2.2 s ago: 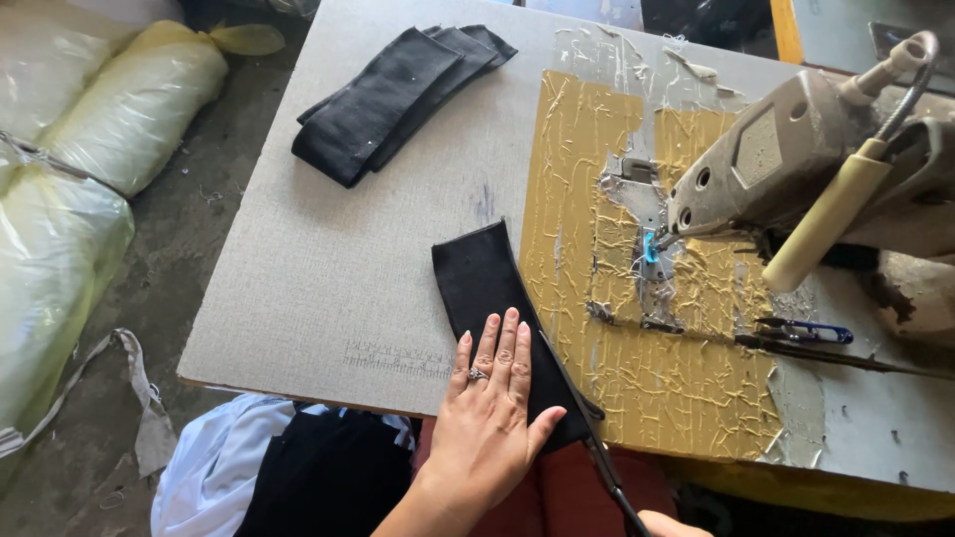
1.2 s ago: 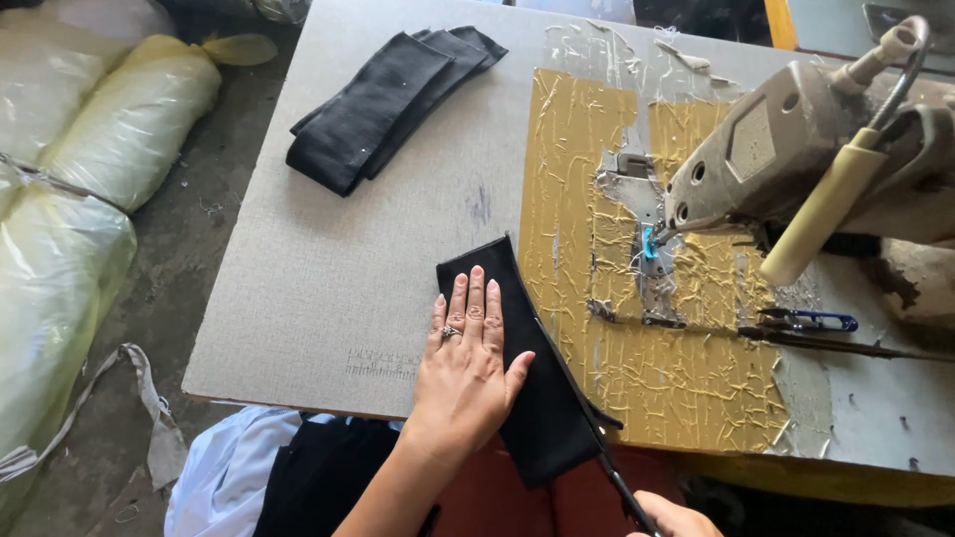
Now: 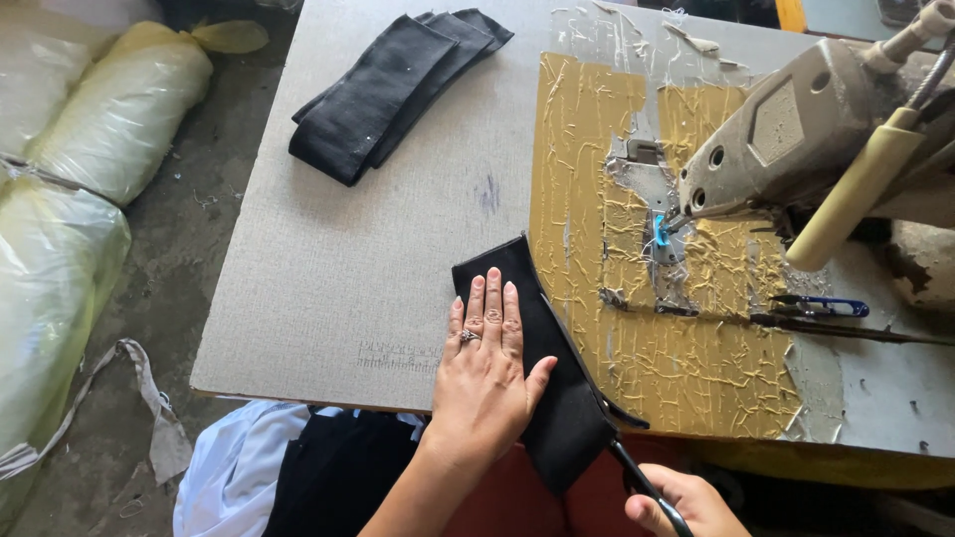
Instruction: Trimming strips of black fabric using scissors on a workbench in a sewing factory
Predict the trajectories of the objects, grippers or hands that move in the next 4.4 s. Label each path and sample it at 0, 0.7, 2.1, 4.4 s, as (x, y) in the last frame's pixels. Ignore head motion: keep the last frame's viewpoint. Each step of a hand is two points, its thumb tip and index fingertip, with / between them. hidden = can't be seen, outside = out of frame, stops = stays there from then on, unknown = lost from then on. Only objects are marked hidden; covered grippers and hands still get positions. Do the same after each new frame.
black fabric strip: (534, 358) (531, 343) (547, 371) (488, 366)
large black-handled scissors: (615, 445) (598, 405) (601, 409) (838, 342)
left hand: (554, 361)/(510, 287) (531, 365)/(519, 296) (560, 357)/(522, 287) (445, 314)/(421, 319)
right hand: (628, 501)/(647, 510) (615, 478)/(634, 487) (604, 458)/(602, 474) (795, 397)/(808, 402)

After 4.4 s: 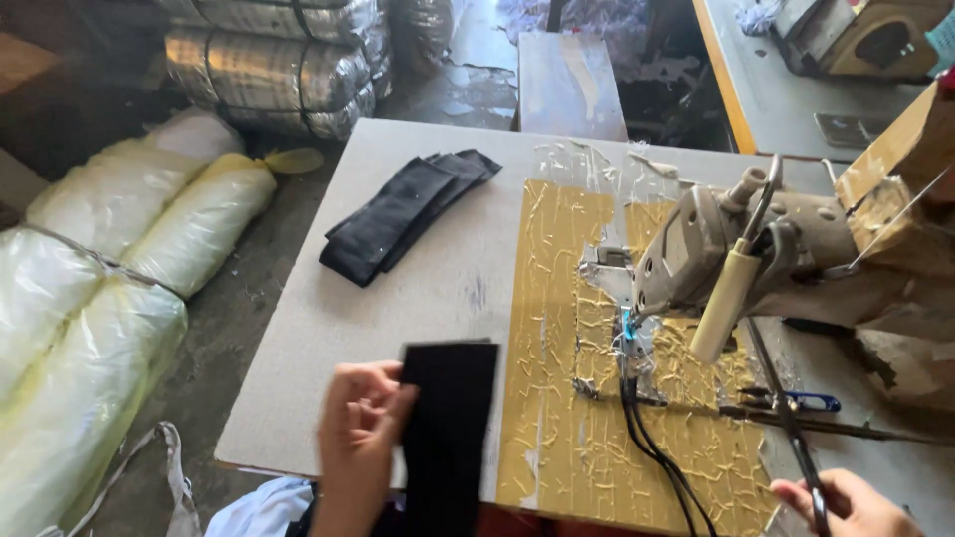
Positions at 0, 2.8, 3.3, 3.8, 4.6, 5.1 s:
black fabric strip: (445, 440) hidden (710, 495) (625, 470) (652, 492) (616, 473)

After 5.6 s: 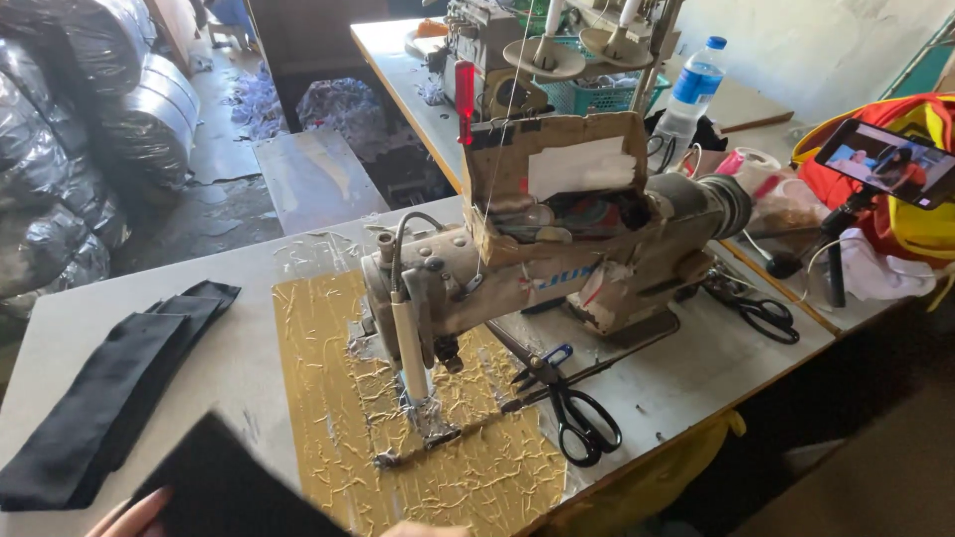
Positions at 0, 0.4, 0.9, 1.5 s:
black fabric strip: (239, 492) (302, 492) (305, 512) (287, 522)
left hand: (177, 512)/(184, 486) (235, 473)/(227, 459) (219, 478)/(220, 462) (196, 482)/(203, 472)
right hand: (359, 521)/(361, 493) outside/(375, 505) outside outside

